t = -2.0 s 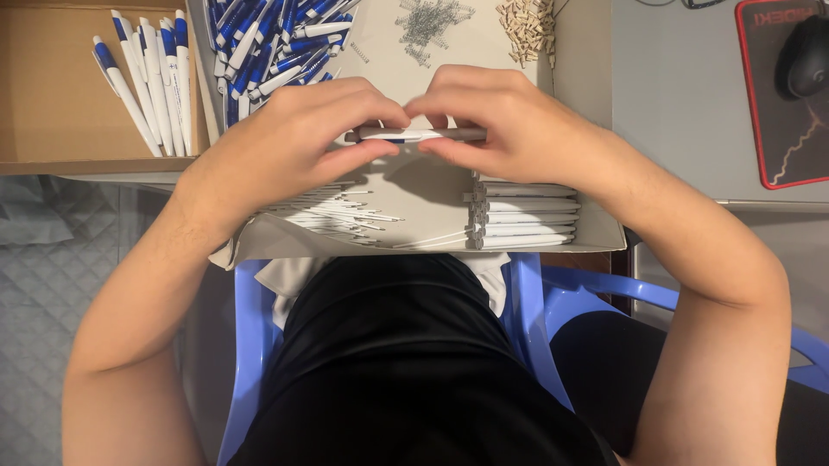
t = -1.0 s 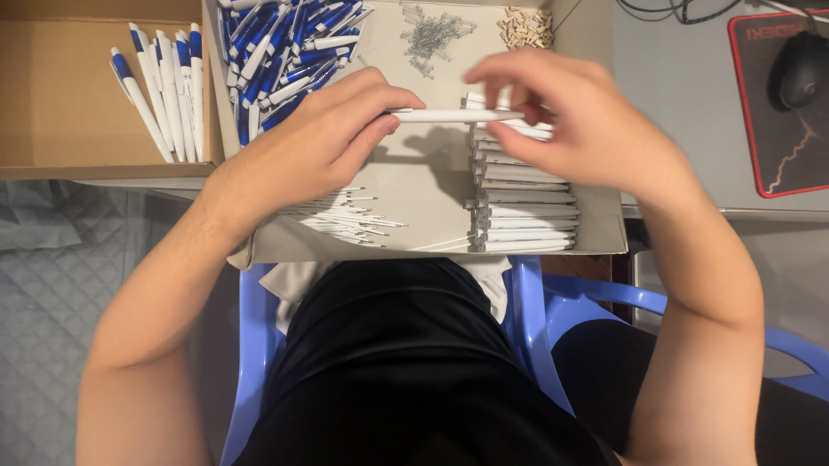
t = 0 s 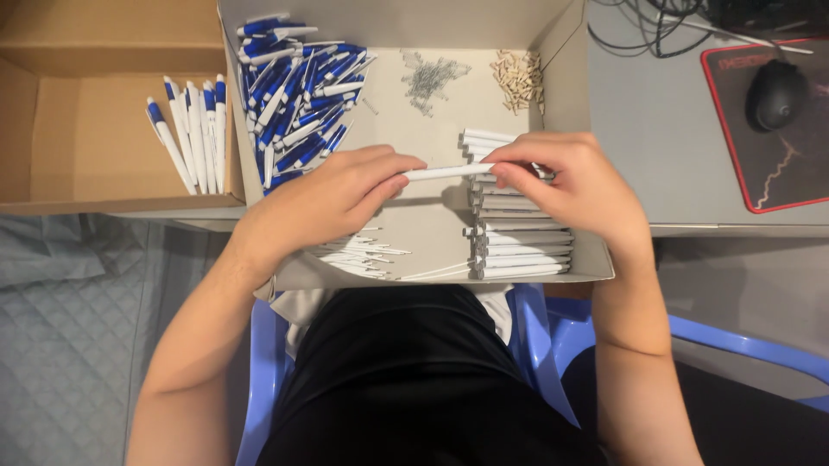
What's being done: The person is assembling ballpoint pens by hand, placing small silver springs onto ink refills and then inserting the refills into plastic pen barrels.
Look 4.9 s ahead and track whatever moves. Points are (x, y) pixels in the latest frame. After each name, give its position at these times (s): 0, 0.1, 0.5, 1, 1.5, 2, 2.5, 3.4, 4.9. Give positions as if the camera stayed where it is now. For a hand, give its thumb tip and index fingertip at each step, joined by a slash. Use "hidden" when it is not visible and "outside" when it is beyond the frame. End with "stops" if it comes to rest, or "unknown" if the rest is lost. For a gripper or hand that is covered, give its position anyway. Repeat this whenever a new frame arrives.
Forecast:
left hand: (404, 177)/(430, 171) (402, 173)/(427, 174) (397, 164)/(419, 168) (412, 185)/(427, 167) (408, 170)/(424, 172) (406, 164)/(422, 176) (411, 178)/(425, 176) (401, 168)/(413, 181) (416, 195)/(420, 194)
right hand: (497, 164)/(481, 169) (496, 167)/(478, 164) (502, 165)/(492, 158) (501, 163)/(489, 169) (500, 159)/(492, 176) (501, 170)/(491, 170) (496, 165)/(492, 191) (496, 184)/(490, 179) (491, 184)/(479, 186)

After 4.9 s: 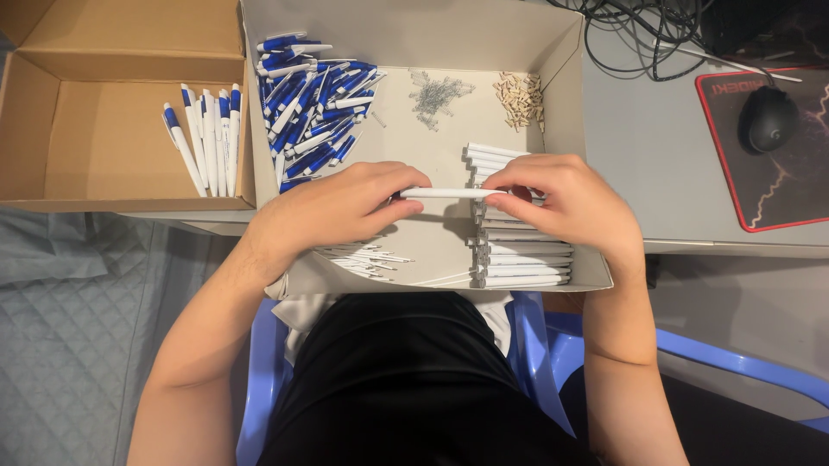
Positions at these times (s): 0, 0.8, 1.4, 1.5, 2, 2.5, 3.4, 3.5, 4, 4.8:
right hand: (494, 196)/(482, 198) (492, 194)/(476, 192) (490, 191)/(492, 213) (491, 196)/(481, 198) (492, 193)/(484, 206) (494, 194)/(484, 196) (492, 191)/(492, 213) (491, 192)/(496, 217) (492, 199)/(481, 202) (490, 205)/(486, 205)

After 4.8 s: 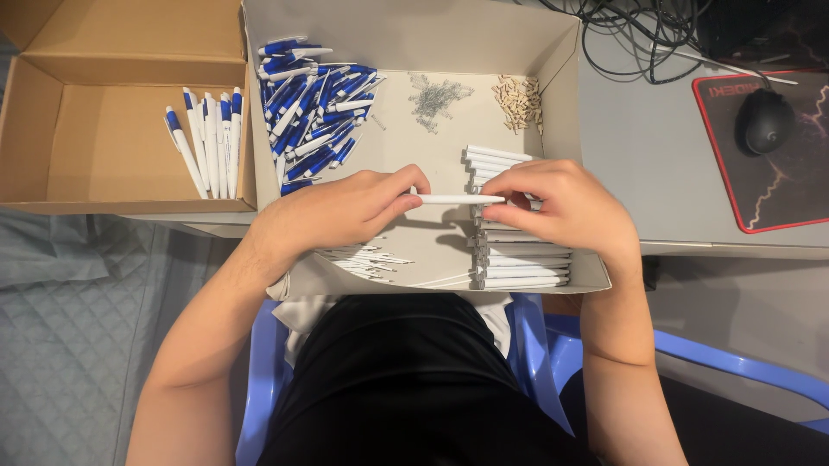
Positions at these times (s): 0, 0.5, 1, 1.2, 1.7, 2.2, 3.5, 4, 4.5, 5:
white and blue ballpoint pen: (437, 199) (435, 201) (435, 203) (435, 202) (437, 203) (437, 201) (436, 200) (438, 203) (435, 196) (304, 124)
left hand: (416, 202)/(419, 203) (418, 219)/(422, 206) (416, 221)/(420, 205) (417, 217)/(423, 207) (417, 204)/(430, 204) (418, 213)/(424, 208) (419, 203)/(429, 207) (417, 207)/(430, 206) (421, 199)/(428, 195) (283, 96)/(272, 78)
right hand: (489, 206)/(484, 205) (490, 198)/(481, 210) (489, 199)/(504, 227) (488, 201)/(501, 228) (488, 205)/(481, 212) (487, 200)/(496, 223) (488, 205)/(488, 219) (484, 213)/(491, 217) (491, 202)/(501, 226) (486, 217)/(485, 216)

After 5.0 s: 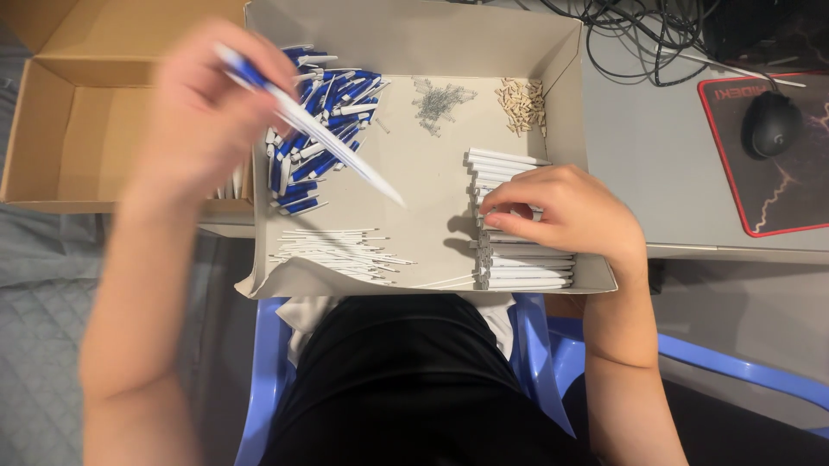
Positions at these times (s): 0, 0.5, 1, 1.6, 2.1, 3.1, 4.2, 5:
white and blue ballpoint pen: (308, 124) (153, 47) (212, 109) (208, 141) stops
small silver spring: (382, 126) (382, 126) (382, 126) (382, 126) (382, 126) (382, 126) hidden (487, 209)
left hand: (288, 97)/(278, 79) (119, 3)/(121, 23) (209, 79)/(189, 57) (198, 79)/(216, 68) (338, 201)/(343, 211) (360, 215)/(355, 215) (363, 119)/(358, 124) (471, 205)/(472, 204)
right hand: (489, 218)/(488, 216) (488, 216)/(486, 217) (489, 215)/(486, 218) (497, 211)/(481, 212) (504, 210)/(497, 221) (506, 213)/(496, 223) (505, 211)/(490, 217) (496, 209)/(498, 218)

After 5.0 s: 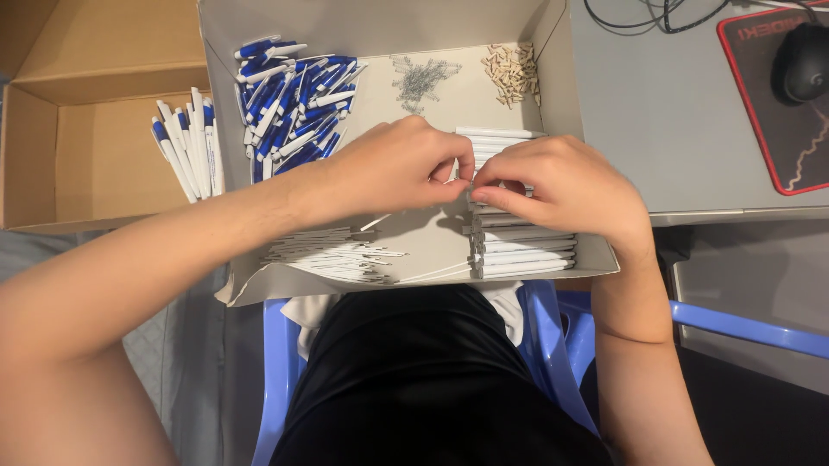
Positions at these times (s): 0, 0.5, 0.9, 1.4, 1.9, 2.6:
thin white ink refill: (386, 216) (385, 222) (412, 187) (412, 179) (403, 176) (401, 180)
small silver spring: (469, 189) (471, 189) hidden hidden hidden (416, 154)
left hand: (455, 186)/(457, 185) (456, 190)/(459, 190) (440, 174)/(438, 170) (436, 182)/(446, 169) (414, 167)/(415, 178) (413, 178)/(392, 192)
right hand: (483, 188)/(486, 197) (484, 188)/(482, 192) (485, 182)/(486, 190) (485, 183)/(487, 194) (484, 182)/(478, 189) (440, 141)/(439, 150)

